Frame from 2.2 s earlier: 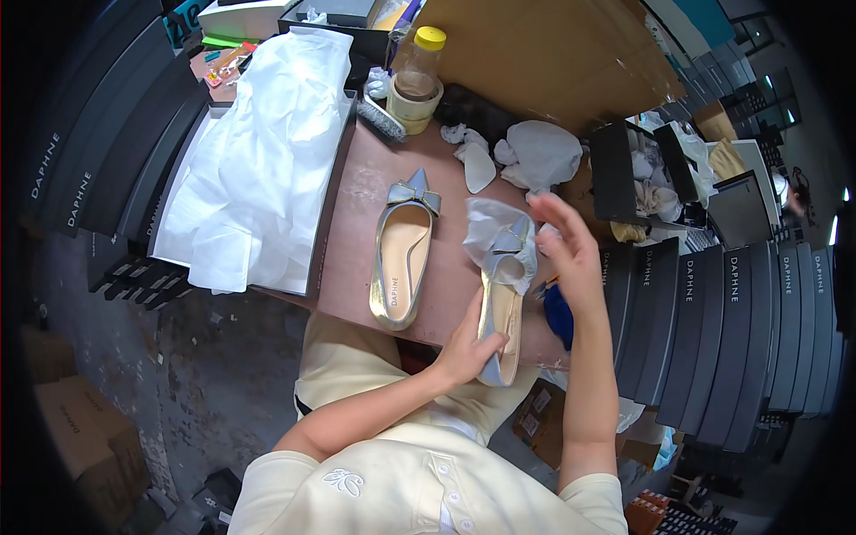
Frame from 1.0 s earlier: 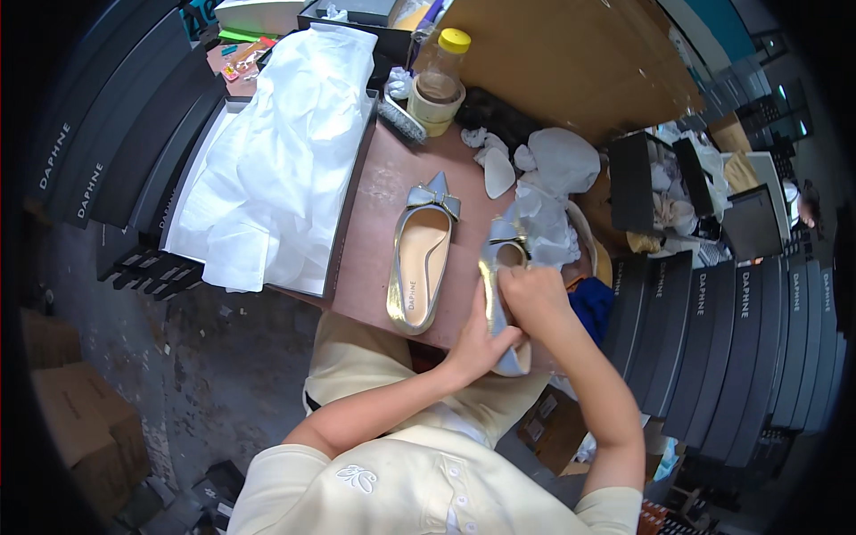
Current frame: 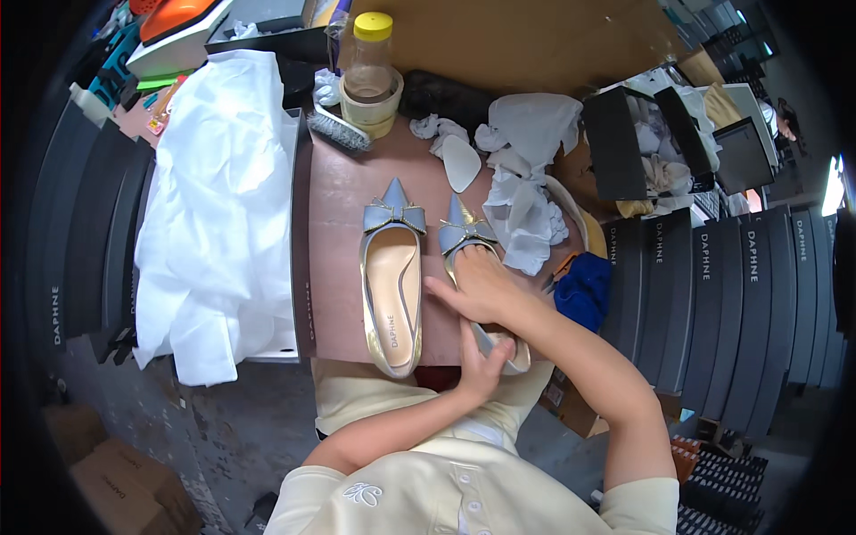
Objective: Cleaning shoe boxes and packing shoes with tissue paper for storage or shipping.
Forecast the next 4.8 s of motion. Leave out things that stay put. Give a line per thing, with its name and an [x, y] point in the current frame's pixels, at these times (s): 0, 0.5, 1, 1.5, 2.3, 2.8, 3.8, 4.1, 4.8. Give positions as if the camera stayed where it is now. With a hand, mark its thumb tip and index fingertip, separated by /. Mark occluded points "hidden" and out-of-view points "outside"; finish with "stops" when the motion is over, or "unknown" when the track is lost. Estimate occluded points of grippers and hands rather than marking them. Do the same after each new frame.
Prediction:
gray pointed shoe with bow: [473, 274] [482, 268] [503, 282] [501, 298] [496, 307] [559, 377] [530, 368] [520, 347] [524, 349]
gray pointed shoe with bow: [393, 281] [393, 281] [393, 281] [393, 281] [393, 281] [393, 281] [388, 358] [399, 370] [422, 362]
left hand: [510, 341]/[474, 301] [524, 329]/[476, 285] [534, 311]/[480, 276] [532, 336]/[485, 300] [501, 338]/[487, 299] [404, 411]/[407, 393] [387, 411]/[363, 351] [415, 429]/[369, 369] [421, 418]/[408, 371]
right hand: [430, 285]/[460, 267] [443, 284]/[471, 255] [509, 263]/[502, 253] [500, 260]/[506, 257] [533, 368]/[546, 300] [614, 436]/[627, 367] [563, 439]/[595, 378] [534, 435]/[578, 380] [543, 434]/[562, 382]

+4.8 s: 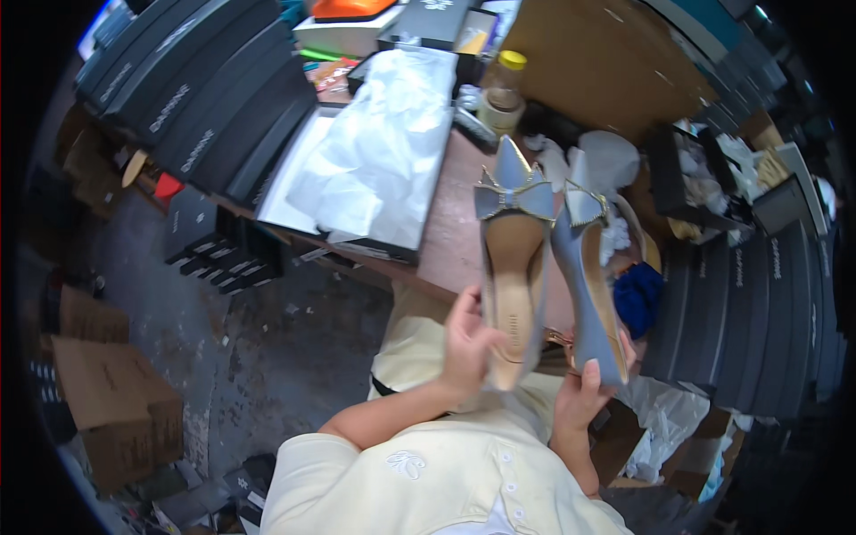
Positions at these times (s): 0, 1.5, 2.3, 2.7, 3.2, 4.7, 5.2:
gray pointed shoe with bow: [587, 274] [587, 275] [554, 277] stops
gray pointed shoe with bow: [514, 261] [513, 286] [506, 243] [531, 237] stops
white tissue shoe wrap: [613, 234] [613, 234] [613, 234] [613, 234] [613, 234] [600, 239] [595, 244]
white tissue shoe wrap: [609, 159] [609, 159] [609, 159] [609, 159] [609, 159] [617, 161] [619, 178]
white toe-shaped shoe insert: [555, 171] [555, 171] [555, 171] [555, 171] [518, 210] hidden hidden
white toe-shaped shoe insert: hidden hidden hidden [582, 208] [559, 266] hidden hidden
left hand: [496, 323]/[495, 284] [515, 316]/[538, 331] [488, 263]/[472, 236] [542, 194]/[537, 177] [509, 192]/[495, 194] [601, 157]/[620, 137] [596, 167]/[613, 158]
right hand: [594, 361]/[612, 330] [611, 347]/[575, 334] [579, 303]/[592, 285] [577, 221]/[599, 208] [546, 270]/[570, 259] [635, 265]/[637, 249] [618, 255]/[631, 248]

